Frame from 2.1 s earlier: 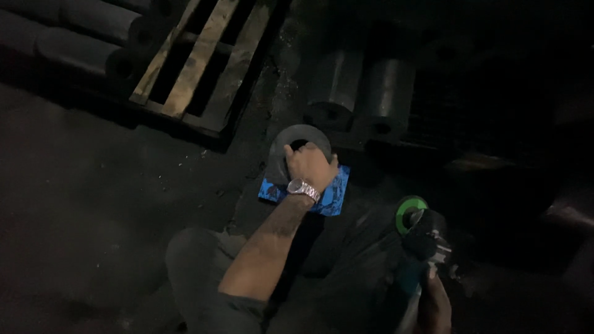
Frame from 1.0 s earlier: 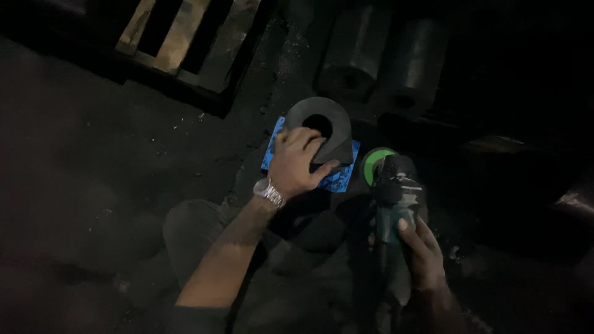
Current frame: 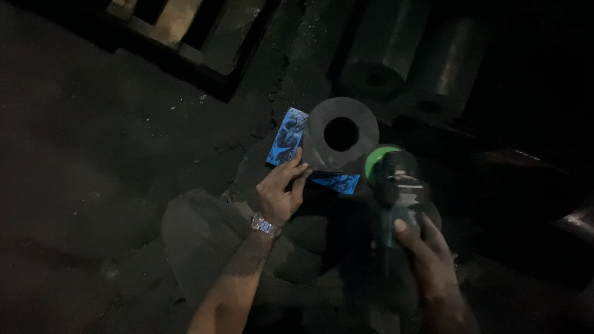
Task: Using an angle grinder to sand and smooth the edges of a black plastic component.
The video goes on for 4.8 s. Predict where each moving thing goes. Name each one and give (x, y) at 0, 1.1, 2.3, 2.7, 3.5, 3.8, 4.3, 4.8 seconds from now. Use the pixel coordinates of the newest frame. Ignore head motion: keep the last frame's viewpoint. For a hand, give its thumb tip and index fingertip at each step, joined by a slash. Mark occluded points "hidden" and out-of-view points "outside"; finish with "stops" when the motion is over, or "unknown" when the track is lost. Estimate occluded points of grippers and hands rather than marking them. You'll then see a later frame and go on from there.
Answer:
angle grinder with green disc: (396, 208) (385, 204) (429, 227) (461, 240) (437, 237) (433, 227) (433, 254) (411, 231)
black D-shaped plastic component with hole: (340, 138) (338, 138) (346, 146) (346, 146) (346, 146) (346, 146) (327, 130) (362, 145)
left hand: (305, 171)/(303, 162) (302, 171)/(299, 165) (300, 213)/(293, 203) outside (168, 315)/(149, 309) (179, 272)/(168, 271) (367, 153)/(342, 128) (357, 182)/(357, 152)
right hand: (393, 220)/(409, 213) (385, 220)/(413, 207) (428, 238)/(436, 229) (446, 276)/(464, 251) (436, 267)/(448, 244) (437, 240)/(432, 232) (420, 291)/(435, 256) (413, 246)/(418, 221)

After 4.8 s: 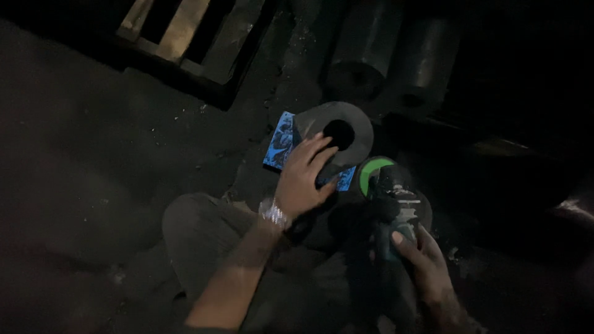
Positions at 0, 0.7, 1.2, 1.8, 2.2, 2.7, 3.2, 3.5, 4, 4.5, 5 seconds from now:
angle grinder with green disc: (394, 223) (369, 228) (382, 235) (368, 232) (372, 233) (374, 233) (371, 230) (366, 217) (373, 223) (392, 216) (386, 226)
black D-shaped plastic component with hole: (334, 138) (340, 161) stops
left hand: (337, 176)/(335, 148) (370, 277)/(353, 274) (377, 288)/(365, 277) (368, 280)/(361, 271) (371, 281)/(360, 274) (371, 283)/(354, 280) (366, 280)/(353, 278) (363, 268)/(347, 269) (372, 274)/(357, 270) (399, 304)/(383, 272) (300, 151)/(292, 135)
right hand: (395, 236)/(402, 213) (365, 236)/(369, 227) (371, 244)/(384, 234) (359, 242)/(371, 227) (375, 249)/(373, 232) (370, 242)/(375, 235) (363, 241)/(373, 231) (358, 225)/(363, 217) (368, 235)/(374, 222) (389, 233)/(396, 211) (374, 263)/(411, 221)

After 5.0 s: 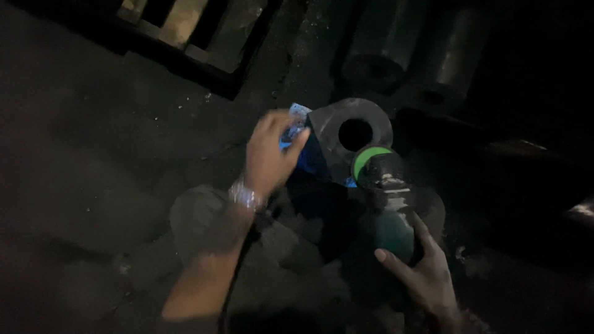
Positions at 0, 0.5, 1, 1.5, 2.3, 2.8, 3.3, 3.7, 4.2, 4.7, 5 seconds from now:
angle grinder with green disc: (391, 215) (372, 214) (378, 210) (398, 207) (395, 197) (404, 186) (416, 186) (412, 193) (437, 190) (424, 221) (410, 222)
black D-shaped plastic component with hole: (351, 138) (353, 136) (353, 134) (351, 136) (346, 136) (346, 138) (346, 138) (344, 137) (343, 138) (340, 136) (334, 130)
left hand: (306, 134)/(298, 117) (322, 114)/(319, 105) (323, 111)/(321, 101) (319, 112)/(318, 101) (316, 114)/(316, 105) (314, 116)/(313, 106) (313, 116)/(313, 106) (311, 115)/(311, 106) (310, 114)/(310, 106) (339, 119)/(308, 109) (325, 127)/(296, 139)
right hand: (377, 252)/(416, 212) (365, 253)/(395, 203) (365, 253)/(392, 202) (378, 246)/(411, 204) (381, 238)/(412, 194) (391, 227)/(420, 185) (398, 224)/(431, 189) (397, 231)/(432, 194) (414, 229)/(454, 197) (414, 239)/(427, 221) (407, 238)/(411, 219)

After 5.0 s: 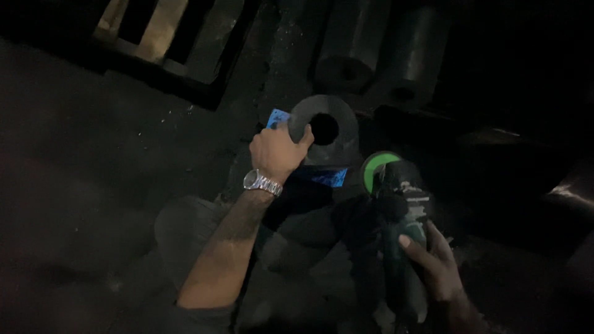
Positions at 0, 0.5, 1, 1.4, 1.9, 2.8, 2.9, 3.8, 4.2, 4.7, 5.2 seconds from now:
angle grinder with green disc: (403, 220) (400, 202) (391, 208) (394, 209) (384, 205) (383, 209) (360, 205) (363, 208) (407, 217) (409, 205) (405, 200)
black D-shaped plastic component with hole: (322, 133) (320, 134) (326, 139) (330, 138) (329, 137) (333, 140) (334, 139) (342, 140) (341, 139) (336, 140) (331, 144)
left hand: (314, 131)/(286, 144) (311, 122)/(313, 88) (326, 126)/(324, 95) (315, 102)/(320, 97) (311, 99)/(314, 97) (311, 103)/(313, 102) (311, 102)/(314, 101) (301, 129)/(306, 119) (299, 127)/(303, 119) (326, 133)/(308, 109) (325, 133)/(325, 103)
right hand: (401, 235)/(404, 217) (388, 217)/(405, 198) (381, 226)/(422, 212) (382, 226)/(407, 208) (372, 224)/(411, 204) (378, 224)/(402, 212) (356, 225)/(365, 206) (357, 222)/(364, 199) (391, 234)/(423, 222) (391, 226)/(435, 212) (394, 220)/(423, 203)

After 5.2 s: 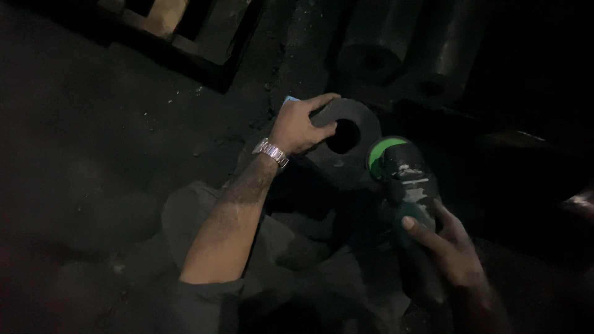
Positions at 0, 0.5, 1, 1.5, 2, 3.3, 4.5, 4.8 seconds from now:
angle grinder with green disc: (411, 201) (410, 203) (386, 215) (393, 215) (389, 215) (378, 210) (388, 205) (405, 200)
left hand: (335, 129)/(336, 97) (332, 124)/(334, 93) (335, 123)/(332, 93) (338, 122)/(334, 93) (336, 116)/(330, 94) (332, 106)/(329, 96) (321, 103)/(323, 99) (325, 104)/(326, 100)
right hand: (399, 221)/(429, 205) (396, 224)/(429, 203) (384, 237)/(431, 215) (379, 236)/(394, 217) (375, 231)/(395, 217) (371, 227)/(394, 210) (376, 217)/(409, 204) (392, 222)/(428, 208)

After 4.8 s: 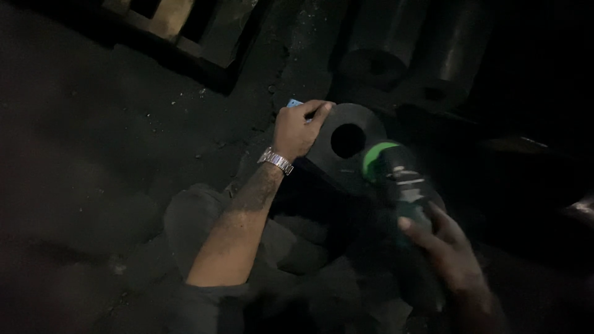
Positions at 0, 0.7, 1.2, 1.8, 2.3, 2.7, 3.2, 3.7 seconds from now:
angle grinder with green disc: (407, 203) (387, 204) (390, 205) (411, 190) (404, 182) (414, 187) (414, 180) (408, 191)
left hand: (327, 108)/(328, 104) (316, 101)/(322, 107) (274, 115)/(299, 122) (311, 135)/(308, 128) (315, 136)/(311, 128) (311, 138)/(310, 131) stops
right hand: (395, 225)/(431, 211) (384, 222)/(422, 208) (383, 224)/(418, 209) (399, 205)/(423, 190) (395, 198)/(436, 189) (405, 198)/(442, 188) (400, 189)/(426, 176) (398, 204)/(435, 190)

